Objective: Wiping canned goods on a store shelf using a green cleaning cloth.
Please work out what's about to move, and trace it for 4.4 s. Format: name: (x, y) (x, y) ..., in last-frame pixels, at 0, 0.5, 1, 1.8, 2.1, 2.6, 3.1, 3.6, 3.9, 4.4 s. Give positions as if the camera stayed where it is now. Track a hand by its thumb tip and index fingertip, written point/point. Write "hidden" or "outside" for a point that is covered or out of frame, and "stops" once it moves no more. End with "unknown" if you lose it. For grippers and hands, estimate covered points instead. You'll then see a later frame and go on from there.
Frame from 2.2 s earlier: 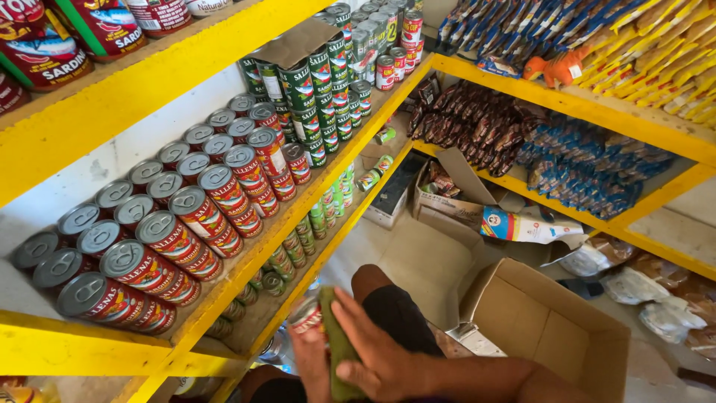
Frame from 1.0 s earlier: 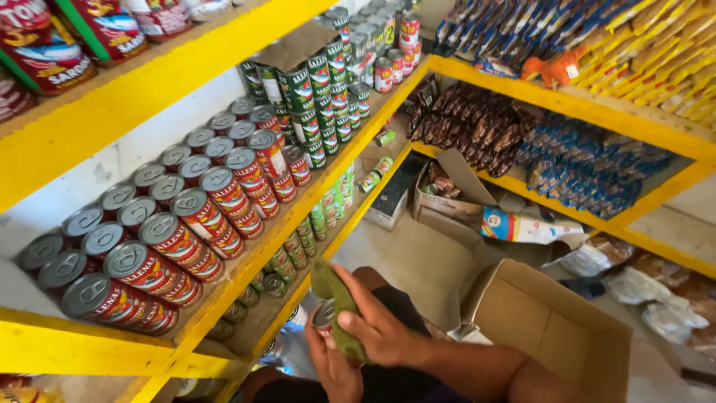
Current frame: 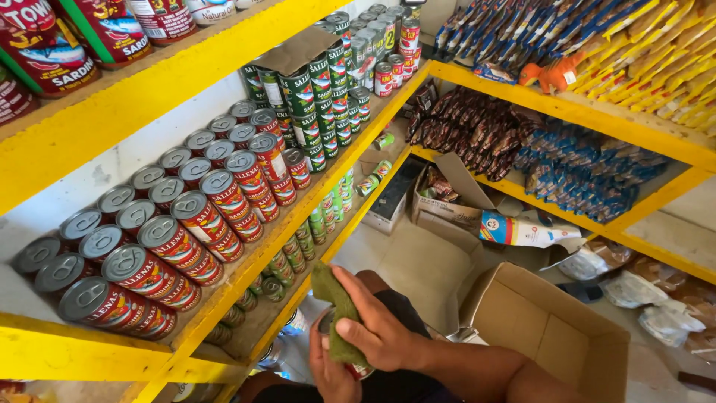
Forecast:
red sardine can: (339, 339) (344, 348) (343, 346) (310, 333) (318, 327) (322, 323) (321, 329) (321, 324) (319, 326) (326, 327)
green cleaning cloth: (338, 311) (337, 309) (337, 311) (328, 344) (335, 323) (338, 318) (343, 333) (343, 333) (341, 332) (344, 324)
left hand: (328, 336)/(333, 313) (325, 339)/(337, 314) (319, 336)/(334, 312) (291, 327)/(315, 314) (303, 335)/(328, 312) (311, 337)/(330, 315) (305, 341)/(324, 308) (311, 338)/(320, 308) (314, 336)/(315, 312) (323, 333)/(327, 310)
right hand: (343, 323)/(337, 272) (342, 322)/(334, 270) (342, 321)/(333, 271) (335, 366)/(322, 312) (331, 333)/(319, 279) (338, 328)/(331, 274) (342, 352)/(339, 288) (342, 351)/(340, 289) (343, 349)/(338, 289) (345, 334)/(342, 281)

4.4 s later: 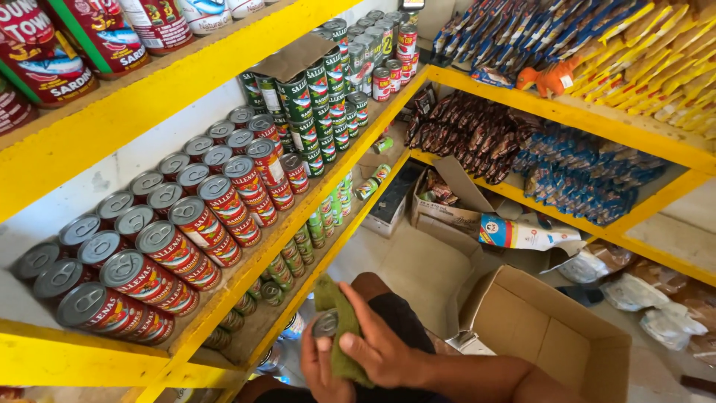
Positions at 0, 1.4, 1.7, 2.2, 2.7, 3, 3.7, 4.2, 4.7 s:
red sardine can: (327, 331) (309, 328) (321, 335) (317, 332) (326, 329) (335, 327) (334, 328) (333, 328) (326, 330)
green cleaning cloth: (343, 329) (330, 352) (334, 327) (335, 354) (344, 350) (349, 334) (345, 330) (349, 342) (343, 351)
left hand: (323, 338)/(327, 315) (301, 341)/(303, 314) (324, 341)/(324, 314) (304, 341)/(313, 322) (338, 339)/(316, 320) (339, 342)/(334, 319) (338, 348)/(345, 329) (329, 341)/(338, 323) (326, 346)/(328, 323)
right hand: (344, 339)/(342, 286) (333, 377)/(330, 318) (336, 330)/(326, 283) (338, 368)/(335, 306) (335, 343)/(328, 298) (344, 325)/(334, 288) (338, 329)/(333, 280) (350, 320)/(338, 289) (339, 345)/(333, 296)

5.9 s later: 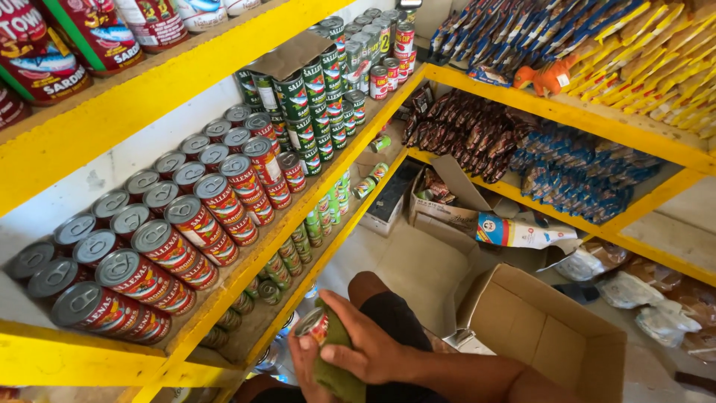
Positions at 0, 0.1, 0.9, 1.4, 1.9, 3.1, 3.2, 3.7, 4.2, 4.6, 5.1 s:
red sardine can: (315, 329) (319, 326) (358, 360) (355, 363) (324, 333) (334, 322) (334, 322) (333, 319) (328, 322) (332, 318) (367, 360)
green cleaning cloth: (337, 353) (337, 341) (338, 323) (339, 332) (340, 363) (348, 345) (345, 330) (342, 340) (345, 354) (345, 334) (348, 323)
left hand: (307, 339)/(313, 319) (314, 339)/(326, 320) (328, 342)/(336, 322) (328, 341)/(331, 317) (306, 343)/(320, 320) (312, 331)/(335, 312) (344, 339)/(348, 317) (318, 332)/(335, 315) (307, 331)/(328, 313) (342, 337)/(350, 318) (344, 344)/(355, 328)
right hand: (328, 353)/(324, 296) (326, 335)/(318, 281) (333, 313)/(329, 264) (337, 323)/(329, 276) (335, 367)/(332, 303) (345, 347)/(344, 288) (343, 325)/(342, 275) (341, 338)/(342, 278) (342, 361)/(344, 300) (342, 336)/(342, 276) (349, 319)/(337, 272)

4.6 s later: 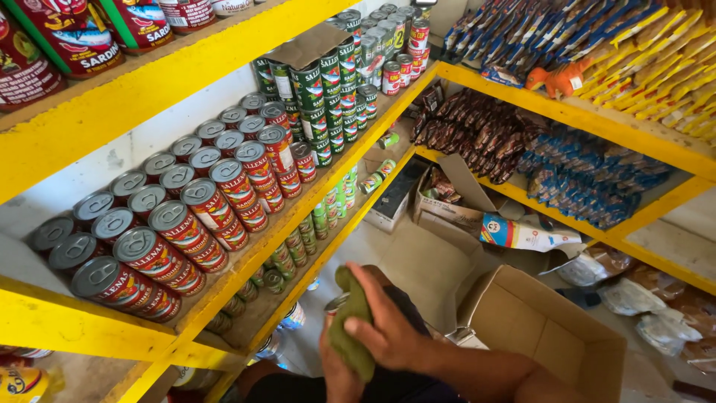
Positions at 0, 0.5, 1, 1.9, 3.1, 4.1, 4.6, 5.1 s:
red sardine can: (338, 309) (370, 351) (336, 320) (340, 320) (367, 370) (354, 309) (345, 310) (347, 310)
green cleaning cloth: (352, 322) (355, 312) (355, 329) (356, 335) (390, 331) (381, 324) (396, 266) (372, 317)
left hand: (347, 327)/(356, 310) (348, 335)/(359, 320) (330, 329)/(345, 309) (318, 326)/(335, 307) (358, 341)/(368, 337) (359, 315)/(350, 298) (320, 314)/(317, 298) (340, 313)/(340, 300)
right hand: (350, 324)/(350, 267) (356, 309)/(346, 262) (353, 325)/(343, 276) (354, 337)/(349, 281) (372, 332)/(346, 318) (367, 314)/(353, 278) (405, 227)/(366, 234) (363, 293)/(367, 287)

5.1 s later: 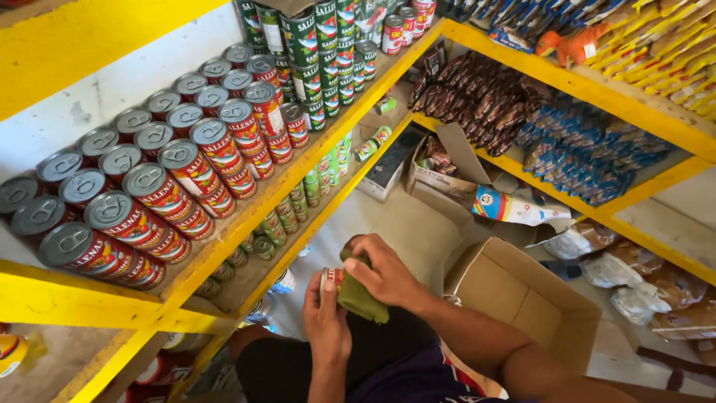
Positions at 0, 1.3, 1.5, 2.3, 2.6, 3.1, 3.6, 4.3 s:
red sardine can: (335, 281) (367, 315) (374, 303) (361, 312) (379, 310) (376, 325) (369, 322) (369, 330)
green cleaning cloth: (360, 289) (366, 235) (357, 243) (356, 244) (359, 254) (360, 256) (362, 276) (360, 288)
left hand: (328, 284)/(328, 271) (376, 312)/(375, 277) (386, 305)/(375, 270) (370, 303)/(358, 263) (390, 310)/(375, 272) (387, 317)/(380, 286) (356, 302)/(366, 280) (355, 308)/(363, 281)
right hand: (352, 265)/(356, 259) (401, 199)/(351, 209) (393, 213)/(347, 216) (389, 214)/(346, 225) (386, 216)/(344, 231) (383, 212)/(340, 227) (387, 235)/(328, 253) (358, 273)/(347, 275)

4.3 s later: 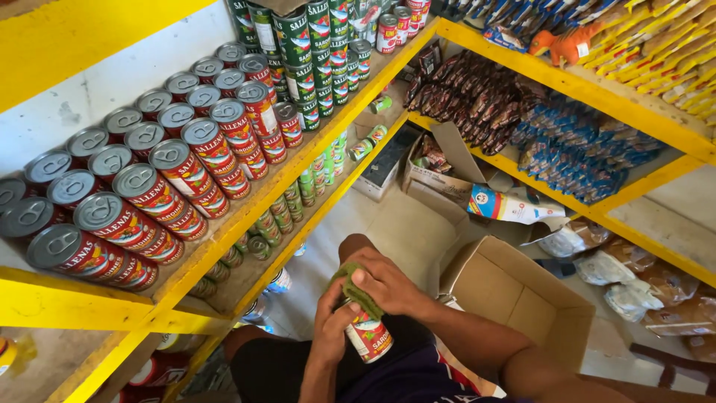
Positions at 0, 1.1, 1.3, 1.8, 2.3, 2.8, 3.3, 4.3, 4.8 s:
red sardine can: (367, 331) (332, 285) (336, 285) (335, 285) (324, 288) (329, 293) (346, 303) (352, 292) (348, 299)
green cleaning cloth: (358, 289) (351, 261) (349, 268) (358, 273) (352, 276) (351, 289) (361, 296) (376, 280) (372, 283)
left hand: (353, 309)/(361, 282) (309, 286)/(308, 272) (307, 286)/(315, 269) (313, 289)/(314, 276) (297, 288)/(308, 280) (302, 294)/(316, 284) (321, 293)/(341, 292) (361, 306)/(338, 281) (364, 310)/(337, 286)
right hand: (356, 274)/(344, 276) (353, 275)/(333, 228) (374, 292)/(344, 230) (359, 298)/(340, 247) (356, 290)/(337, 243) (355, 303)/(343, 248) (356, 329)/(353, 265) (375, 276)/(353, 257) (370, 280)/(348, 258)

